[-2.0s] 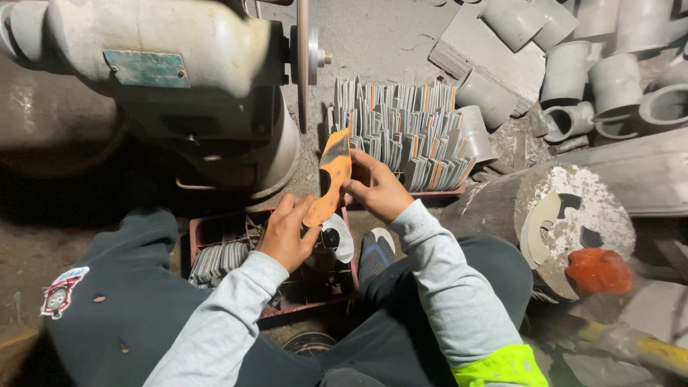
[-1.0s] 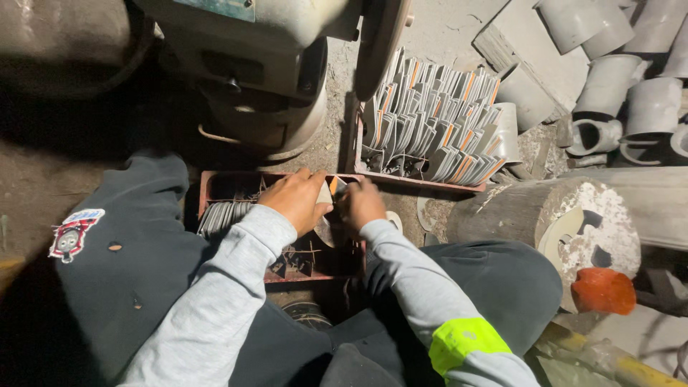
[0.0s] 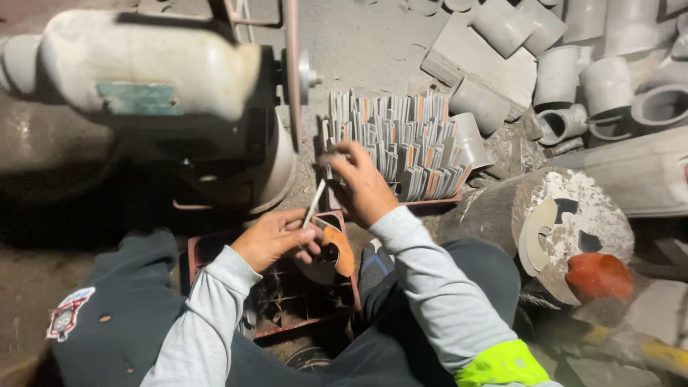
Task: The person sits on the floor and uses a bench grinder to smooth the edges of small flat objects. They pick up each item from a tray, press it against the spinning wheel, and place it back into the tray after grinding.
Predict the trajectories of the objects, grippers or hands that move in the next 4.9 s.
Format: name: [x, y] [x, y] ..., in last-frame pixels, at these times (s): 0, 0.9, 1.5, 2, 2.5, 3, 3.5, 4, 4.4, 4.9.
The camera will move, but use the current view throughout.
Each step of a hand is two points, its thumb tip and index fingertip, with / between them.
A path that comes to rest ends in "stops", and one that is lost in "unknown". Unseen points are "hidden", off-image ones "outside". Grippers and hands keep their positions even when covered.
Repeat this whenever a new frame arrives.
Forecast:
beige curved plastic piece with brown stains: [314, 204] [316, 189] [300, 141] [318, 184] [301, 138] [315, 199] [320, 200] [297, 145] [298, 158] [307, 183]
left hand: [313, 231]/[325, 221] [301, 231]/[290, 191] [306, 171]/[309, 170] [310, 235]/[294, 199] [308, 172]/[312, 173] [323, 242]/[319, 224] [320, 255]/[302, 183] [302, 179]/[310, 169] [306, 209]/[314, 179] [318, 226]/[314, 184]
right hand: [333, 184]/[329, 163] [337, 184]/[321, 167] [317, 139]/[303, 109] [334, 191]/[314, 172] [319, 147]/[305, 109] [326, 212]/[310, 172] [346, 187]/[336, 166] [316, 146]/[300, 116] [320, 167]/[301, 139] [326, 172]/[311, 153]

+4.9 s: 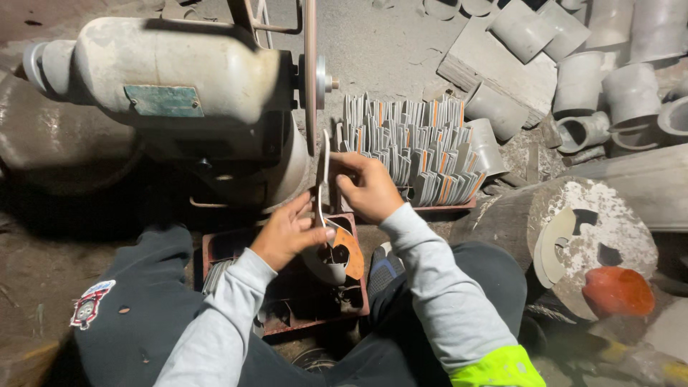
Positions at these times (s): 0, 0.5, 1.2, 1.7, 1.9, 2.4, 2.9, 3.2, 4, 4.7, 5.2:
beige curved plastic piece with brown stains: [321, 188] [317, 169] [321, 187] [314, 181] [316, 197] [312, 197] [314, 216] [334, 192] [315, 146] [318, 218] [341, 228]
left hand: [331, 233]/[328, 190] [320, 208]/[313, 180] [325, 244]/[305, 192] [318, 211]/[314, 181] [320, 256]/[311, 201] [295, 249]/[278, 185] [292, 247]/[306, 191] [319, 240]/[302, 199] [317, 180]/[326, 175] [306, 230]/[308, 212] [305, 238]/[294, 209]
right hand: [340, 178]/[326, 159] [332, 160]/[319, 138] [339, 186]/[326, 172] [327, 164]/[317, 142] [334, 202]/[320, 181] [358, 205]/[341, 184] [343, 218]/[337, 205] [347, 212]/[348, 205] [330, 144]/[321, 110] [351, 226]/[347, 207] [349, 246]/[363, 226]

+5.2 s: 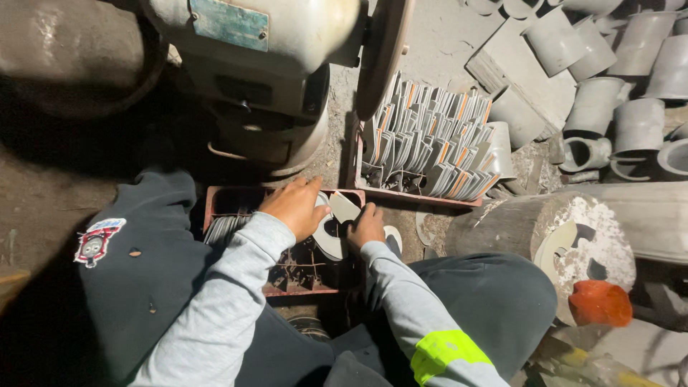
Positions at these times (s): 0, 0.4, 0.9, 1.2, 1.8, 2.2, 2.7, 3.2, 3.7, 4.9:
orange curved plastic piece with dark patch: hidden hidden hidden [338, 190] [360, 198] [360, 196] [345, 197] [384, 152] [356, 119] [356, 130]
beige curved plastic piece with brown stains: [345, 209] [341, 209] [351, 200] [339, 194] [340, 205] [341, 206] [325, 214] [351, 202] [333, 164] [332, 175]
gray curved plastic piece: hidden hidden hidden [342, 188] [328, 184] [320, 181] [308, 178] [295, 209] [336, 164] [335, 176]
left hand: [326, 209]/[316, 179] [327, 213]/[318, 183] [328, 215]/[319, 187] [340, 181]/[339, 184] [337, 178]/[341, 172] [336, 180]/[340, 176] [305, 174]/[307, 174] [348, 204]/[361, 170] [339, 166]/[343, 148] [352, 179]/[350, 154]
right hand: [350, 228]/[367, 210] [351, 227]/[363, 212] [355, 220]/[367, 206] [355, 218]/[360, 195] [378, 190]/[366, 200] [363, 202]/[372, 186] [357, 205]/[362, 211] [373, 168]/[386, 165] [376, 126]/[369, 90] [374, 142]/[364, 105]

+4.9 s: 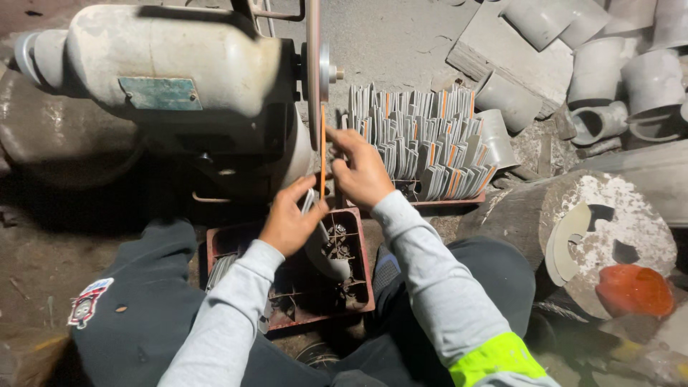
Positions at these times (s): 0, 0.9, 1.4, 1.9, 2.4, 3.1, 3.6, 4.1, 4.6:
orange curved plastic piece with dark patch: [323, 154] [334, 199] [332, 160] [319, 141] [318, 172] [326, 178] [316, 171] [321, 213] [342, 202]
beige curved plastic piece with brown stains: [307, 202] [310, 246] [306, 211] [302, 204] [303, 228] [304, 232] [298, 231] [283, 256] [285, 259]
gray curved plastic piece: [311, 203] [314, 243] [311, 208] [305, 204] [306, 226] [309, 228] [301, 230] [288, 253] [305, 247]
left hand: [328, 203]/[323, 178] [329, 246]/[322, 217] [329, 210]/[317, 183] [322, 176]/[324, 181] [322, 230]/[322, 207] [321, 233]/[316, 199] [319, 232]/[320, 212] [290, 264]/[298, 229] [300, 224]/[307, 216]
right hand: [343, 162]/[327, 128] [348, 203]/[333, 178] [346, 160]/[330, 149] [336, 138]/[324, 113] [340, 184]/[324, 156] [347, 181]/[331, 151] [330, 184]/[319, 146] [351, 219]/[332, 196] [348, 204]/[343, 187]

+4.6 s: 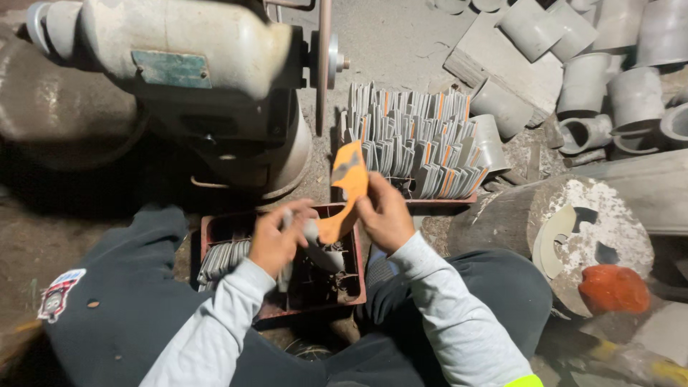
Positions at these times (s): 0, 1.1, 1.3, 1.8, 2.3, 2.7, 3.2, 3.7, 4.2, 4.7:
orange curved plastic piece with dark patch: [350, 191] [319, 223] [327, 222] [296, 208] [293, 215] [293, 203] [299, 208] [351, 185] [438, 156] hidden
beige curved plastic piece with brown stains: [288, 245] [284, 218] [302, 237] [293, 213] [290, 217] [289, 205] [297, 211] [348, 186] [433, 156] hidden
gray curved plastic piece: [310, 234] [313, 248] [315, 235] [299, 206] [296, 213] [296, 201] [301, 205] [354, 183] [442, 156] hidden
left hand: [306, 211]/[312, 204] [285, 192]/[291, 195] [288, 191]/[297, 195] [282, 187]/[290, 192] [270, 187]/[283, 179] [267, 194]/[287, 175] [294, 214]/[291, 197] [322, 222]/[311, 183] [326, 236]/[318, 207] [271, 198]/[262, 181]
right hand: [356, 194]/[351, 176] [329, 222]/[320, 217] [330, 214]/[320, 208] [309, 224]/[300, 195] [305, 235]/[294, 203] [309, 230]/[302, 198] [326, 226]/[307, 201] [367, 204]/[366, 193] [431, 173]/[441, 166] [421, 179]/[431, 186]

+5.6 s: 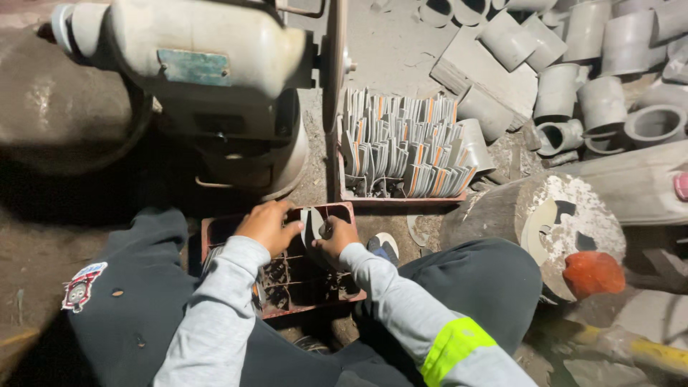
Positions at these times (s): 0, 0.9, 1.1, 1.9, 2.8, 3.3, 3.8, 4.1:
light gray curved plastic piece: [306, 234] [322, 140] [323, 144] [316, 214] [229, 247] [239, 249] [250, 257] [240, 261]
metal adjustable wrench: hidden hidden hidden hidden [435, 330] [434, 320] [439, 280] [330, 314]
left hand: [301, 225]/[290, 206] [323, 181]/[326, 160] [327, 191]/[329, 171] [292, 199]/[269, 159] [211, 214]/[226, 209] [212, 222]/[232, 209] [197, 216]/[231, 206] [180, 224]/[214, 207]
right hand: [313, 243]/[326, 228] [336, 143]/[328, 109] [339, 153]/[329, 114] [353, 217]/[340, 205] [429, 339]/[444, 332] [428, 319]/[431, 327] [441, 311]/[429, 276] [336, 344]/[331, 327]

